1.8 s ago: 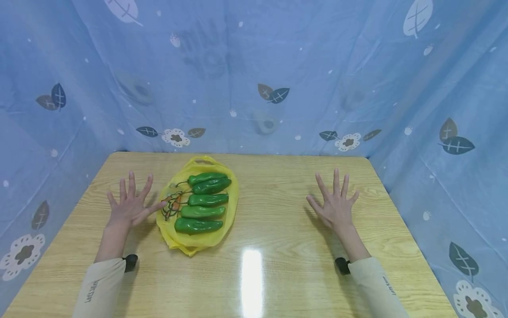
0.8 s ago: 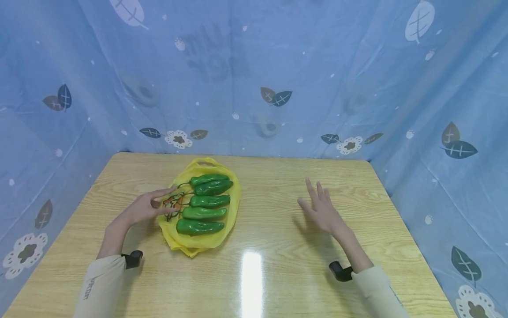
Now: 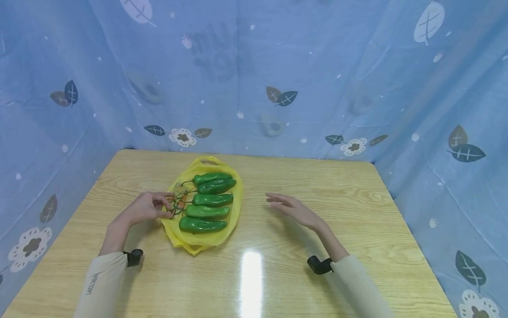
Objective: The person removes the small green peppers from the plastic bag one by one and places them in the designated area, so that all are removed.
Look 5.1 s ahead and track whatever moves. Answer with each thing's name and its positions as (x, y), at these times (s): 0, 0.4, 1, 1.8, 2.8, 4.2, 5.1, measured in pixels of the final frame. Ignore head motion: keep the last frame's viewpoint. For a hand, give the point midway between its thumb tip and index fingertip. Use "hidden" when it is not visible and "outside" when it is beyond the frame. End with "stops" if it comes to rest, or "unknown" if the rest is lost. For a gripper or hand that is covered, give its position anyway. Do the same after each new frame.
light green pepper with stem: (206, 211) (206, 211) (206, 211) (206, 213) (209, 213) (239, 227) (270, 236)
right hand: (270, 199) (252, 197) (223, 207) (214, 217) (217, 214) (253, 228) (285, 238)

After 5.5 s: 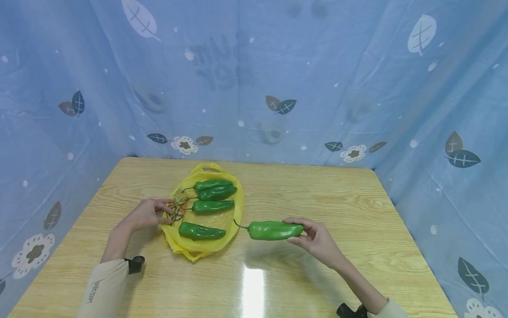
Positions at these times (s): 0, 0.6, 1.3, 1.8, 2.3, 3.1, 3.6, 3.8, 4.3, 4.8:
light green pepper with stem: (275, 231) (279, 213) (279, 190) (277, 180) (272, 171) (268, 176) stops
right hand: (287, 233) (291, 215) (290, 192) (288, 181) (284, 172) (277, 175) (277, 177) (277, 177) (280, 175) (288, 166)

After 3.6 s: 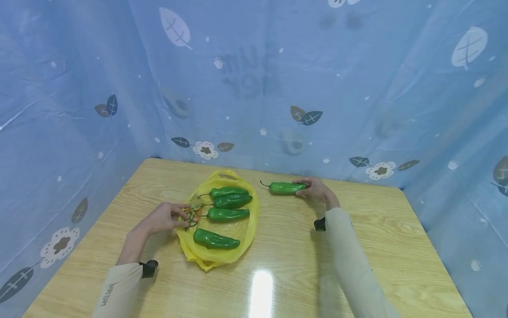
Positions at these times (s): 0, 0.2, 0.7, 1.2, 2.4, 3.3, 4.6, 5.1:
right hand: (297, 188) (297, 189) (300, 187) (309, 177) (298, 193) (273, 222) (227, 229) (221, 242)

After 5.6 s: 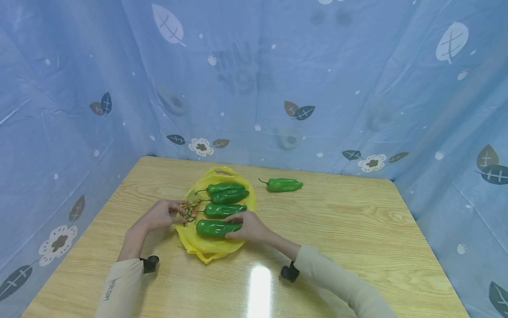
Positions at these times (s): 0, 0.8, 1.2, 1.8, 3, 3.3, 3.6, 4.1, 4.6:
stemless dark green pepper: (218, 229) (242, 232) (254, 244) (277, 263) (286, 238) (286, 230) (288, 221) (286, 204) (282, 195)
right hand: (225, 232) (251, 234) (265, 246) (289, 264) (295, 240) (295, 232) (296, 224) (293, 205) (289, 197)

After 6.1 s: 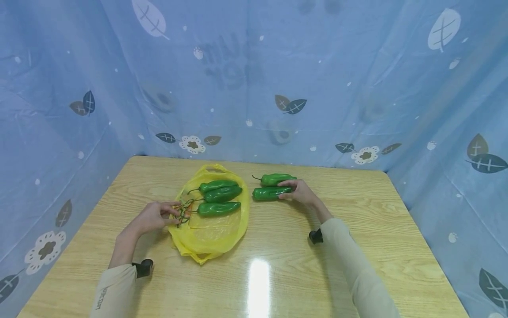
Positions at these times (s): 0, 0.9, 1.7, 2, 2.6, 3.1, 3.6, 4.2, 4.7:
right hand: (280, 192) (285, 191) (299, 182) (294, 184) (276, 203) (272, 221) (264, 240) (259, 251) (249, 233)

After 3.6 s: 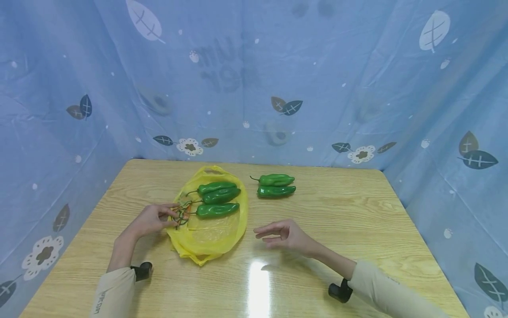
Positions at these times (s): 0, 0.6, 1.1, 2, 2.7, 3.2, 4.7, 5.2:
green pepper with stem: (217, 210) (217, 210) (217, 210) (217, 210) (218, 211) (221, 209) (259, 244) (270, 260)
right hand: (263, 240) (258, 251) (248, 233) (233, 205) (222, 211) (227, 210) (266, 245) (279, 261)

